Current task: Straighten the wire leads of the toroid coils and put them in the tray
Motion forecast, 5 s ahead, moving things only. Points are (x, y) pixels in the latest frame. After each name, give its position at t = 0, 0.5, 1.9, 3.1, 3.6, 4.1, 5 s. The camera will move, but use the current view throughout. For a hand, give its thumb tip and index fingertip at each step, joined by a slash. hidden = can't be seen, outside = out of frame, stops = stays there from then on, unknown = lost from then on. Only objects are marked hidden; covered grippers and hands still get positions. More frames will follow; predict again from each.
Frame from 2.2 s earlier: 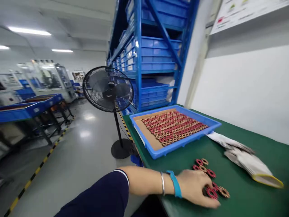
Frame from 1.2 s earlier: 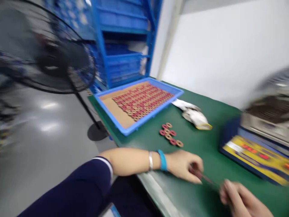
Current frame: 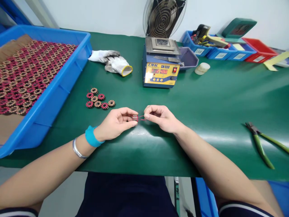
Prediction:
right hand: (144, 115)/(148, 118) (137, 119)/(139, 120) (142, 113)/(144, 117) (138, 119)/(139, 120) (142, 120)/(142, 117) (139, 116)/(144, 121) (141, 117)/(140, 118)

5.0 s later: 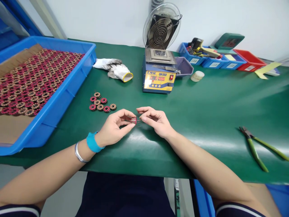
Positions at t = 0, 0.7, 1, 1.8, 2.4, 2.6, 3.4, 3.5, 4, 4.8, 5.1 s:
red wire-wound toroid coil: (134, 120) (134, 123) (133, 120) (135, 122) (133, 120) (134, 121) (132, 119) (133, 120) (134, 121) (127, 129) (128, 128)
left hand: (136, 124)/(135, 118) (135, 126)/(136, 121) (135, 125)/(135, 119) (138, 126)/(135, 121) (136, 125)/(133, 119) (136, 126)/(134, 121) (136, 123)/(132, 118) (137, 124)/(132, 118) (137, 126)/(131, 124) (132, 135)/(133, 135) (136, 132)/(133, 134)
right hand: (140, 120)/(140, 120) (141, 119)/(141, 121) (140, 118)/(141, 121) (137, 123)/(138, 123) (137, 127)/(139, 129) (139, 124)/(140, 124) (140, 124)/(134, 120) (140, 123)/(135, 121) (139, 124)/(137, 125) (137, 131)/(136, 132) (138, 130)/(137, 132)

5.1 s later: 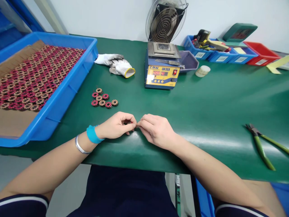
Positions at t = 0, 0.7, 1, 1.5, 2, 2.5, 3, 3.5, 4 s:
red wire-wound toroid coil: (129, 124) (128, 122) (126, 119) (127, 118) (127, 118) (128, 119) (129, 121) (126, 120) (127, 123)
left hand: (138, 127)/(135, 130) (136, 125)/(134, 128) (136, 120)/(134, 123) (136, 116)/(133, 120) (136, 115)/(132, 119) (135, 115)/(132, 119) (136, 118)/(134, 122) (135, 121)/(133, 125) (135, 123)/(133, 127)
right hand: (139, 125)/(138, 128) (138, 124)/(138, 128) (139, 119)/(138, 120) (137, 120)/(131, 117) (138, 121)/(134, 116) (136, 123)/(132, 118) (138, 120)/(135, 119) (142, 117)/(141, 120) (139, 122)/(135, 123)

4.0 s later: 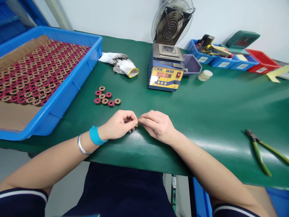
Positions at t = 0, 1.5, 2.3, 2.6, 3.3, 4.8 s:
right hand: (142, 122)/(138, 122) (141, 125)/(141, 129) (139, 120)/(140, 127) (142, 125)/(138, 123) (141, 124)/(140, 126) (140, 124)/(141, 127)

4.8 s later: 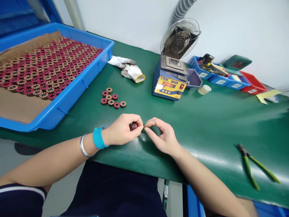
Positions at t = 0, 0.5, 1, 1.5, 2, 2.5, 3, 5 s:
red wire-wound toroid coil: (134, 125) (135, 126) (134, 122) (143, 121) (143, 119) (142, 116) (144, 121) (182, 141)
left hand: (141, 128)/(139, 132) (142, 128)/(140, 132) (144, 123)/(143, 126) (147, 124)/(150, 116) (146, 121)/(148, 113) (146, 120)/(145, 110) (146, 126)/(147, 114) (135, 109)/(127, 109)
right hand: (145, 128)/(145, 131) (144, 126)/(145, 132) (154, 119)/(154, 120) (150, 120)/(152, 126) (158, 115)/(157, 121) (154, 118)/(154, 123) (150, 120)/(151, 121) (182, 152)/(175, 132)

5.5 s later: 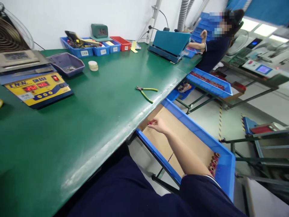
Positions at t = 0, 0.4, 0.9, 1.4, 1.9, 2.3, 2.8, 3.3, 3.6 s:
red wire-wound toroid coil: outside outside outside (3, 158) outside outside outside outside outside
right hand: (146, 124)/(149, 123) (150, 114)/(150, 115) (35, 157)/(27, 155) (16, 161)/(6, 155) outside/(3, 163) outside (2, 157)/(11, 157) (0, 163)/(0, 166) (1, 161)/(2, 165)

